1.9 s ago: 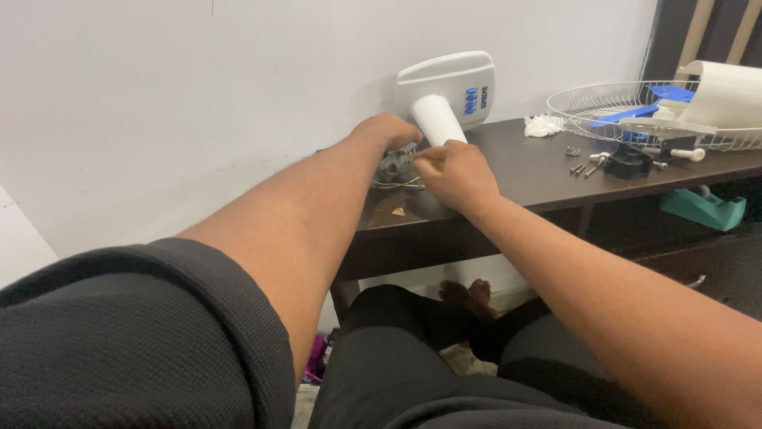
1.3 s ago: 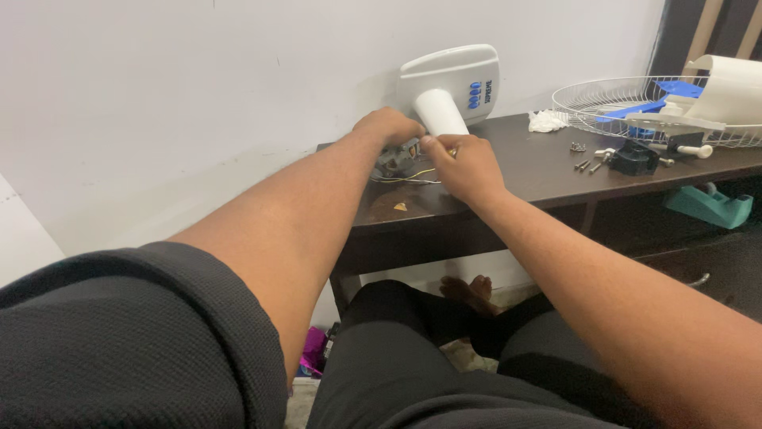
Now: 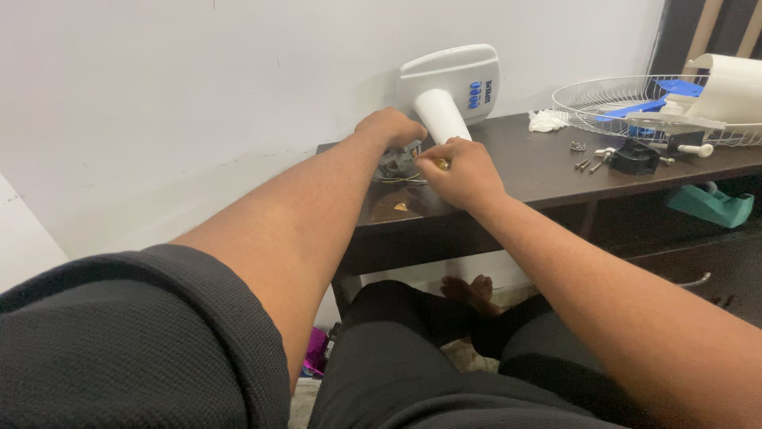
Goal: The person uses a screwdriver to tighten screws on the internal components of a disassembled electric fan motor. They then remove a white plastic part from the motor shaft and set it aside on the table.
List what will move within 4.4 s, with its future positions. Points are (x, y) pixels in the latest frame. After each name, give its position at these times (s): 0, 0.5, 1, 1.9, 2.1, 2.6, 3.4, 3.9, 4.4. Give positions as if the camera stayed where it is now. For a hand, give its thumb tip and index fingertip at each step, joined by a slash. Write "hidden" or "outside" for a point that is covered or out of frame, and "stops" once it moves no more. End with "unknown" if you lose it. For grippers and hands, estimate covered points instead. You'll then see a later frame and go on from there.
right hand: (424, 161)/(423, 157) (427, 163)/(424, 158) (432, 162)/(436, 155) (419, 162)/(430, 162) (436, 152)/(449, 161) (432, 150)/(441, 151) (433, 158)/(442, 158) stops

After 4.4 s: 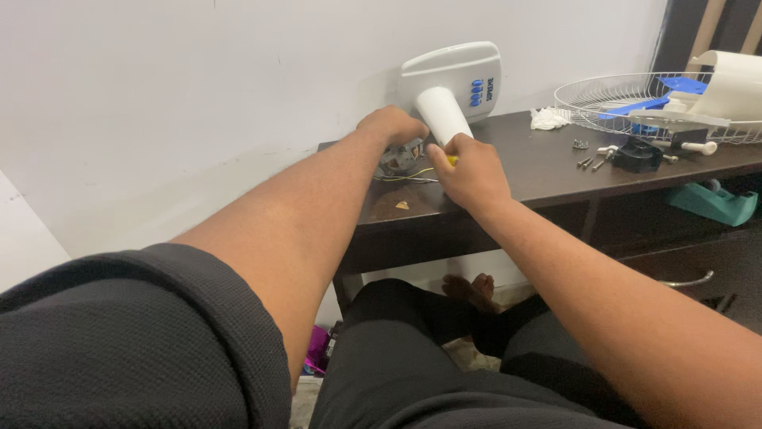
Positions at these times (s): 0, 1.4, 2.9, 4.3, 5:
left hand: (424, 136)/(406, 131) (423, 135)/(406, 133) (412, 129)/(413, 135) (410, 123)/(408, 132) (409, 120)/(398, 126)
right hand: (432, 150)/(448, 154) (433, 165)/(431, 152) (432, 155)/(425, 158) (446, 173)/(454, 165) (456, 167)/(476, 154)

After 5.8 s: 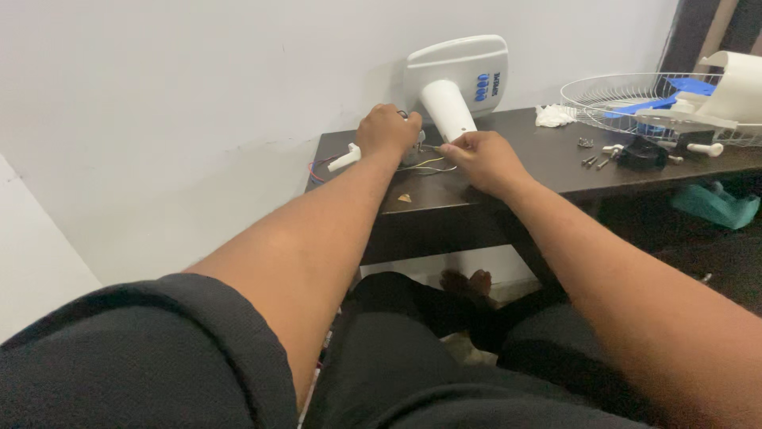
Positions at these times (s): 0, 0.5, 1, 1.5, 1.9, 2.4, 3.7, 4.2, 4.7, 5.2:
right hand: (444, 150)/(455, 155) (448, 154)/(452, 153) (445, 157)/(451, 155) (442, 141)/(453, 150) (436, 158)/(433, 150) (431, 155)/(432, 148) (437, 146)/(442, 143) (435, 145)/(441, 143) (437, 152)/(443, 148) (447, 146)/(453, 154)

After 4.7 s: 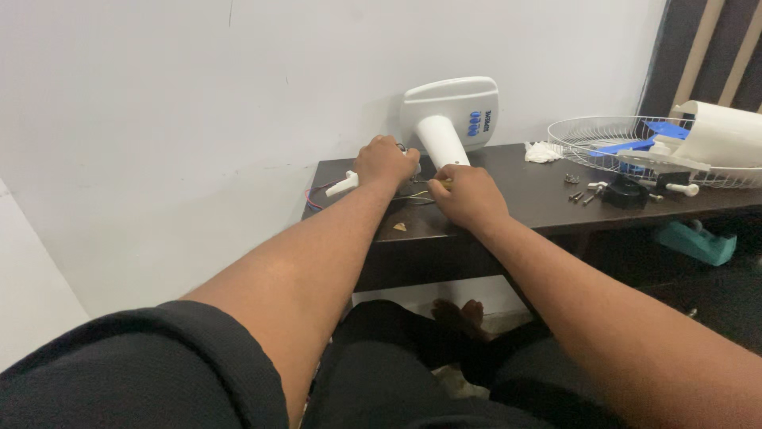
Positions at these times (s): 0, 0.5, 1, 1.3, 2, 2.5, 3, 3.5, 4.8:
yellow-handled screwdriver: (445, 182) (436, 181) (434, 183) (434, 184) (445, 179) (448, 178) (426, 183) (424, 183) (490, 195)

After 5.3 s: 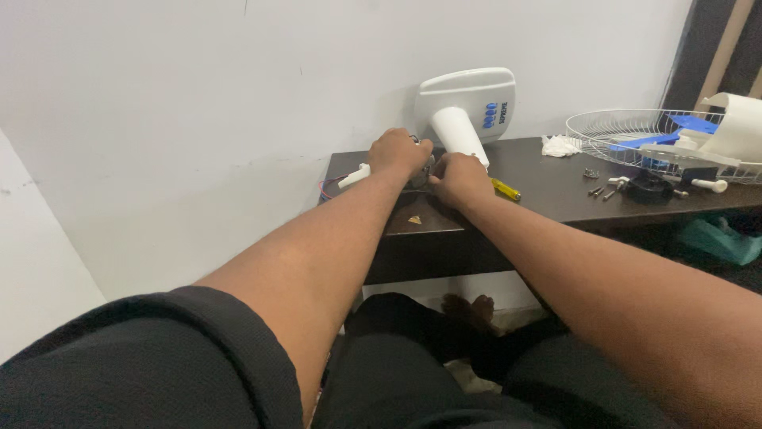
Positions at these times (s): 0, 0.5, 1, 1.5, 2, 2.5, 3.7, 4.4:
right hand: (432, 182)/(439, 176) (439, 177)/(436, 173) (444, 170)/(437, 168) (444, 178)/(438, 179) (450, 171)/(436, 165) (447, 180)/(437, 180) (432, 174)/(435, 173) (437, 176)/(439, 170)

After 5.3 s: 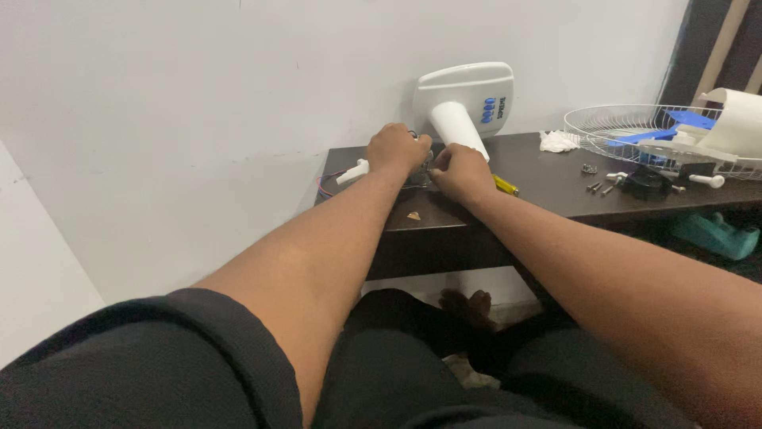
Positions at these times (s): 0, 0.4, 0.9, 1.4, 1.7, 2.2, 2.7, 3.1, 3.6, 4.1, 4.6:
long metal screw: hidden hidden hidden hidden hidden hidden hidden hidden hidden (464, 136) (611, 179)
right hand: (434, 173)/(440, 167) (437, 173)/(440, 168) (433, 177)/(441, 172) (430, 176)/(439, 172) (430, 175)/(439, 171) (431, 174)/(438, 171) (431, 174)/(437, 170) (430, 175)/(435, 168) (432, 166)/(444, 169) (471, 144)/(473, 145) (610, 182)/(614, 185)

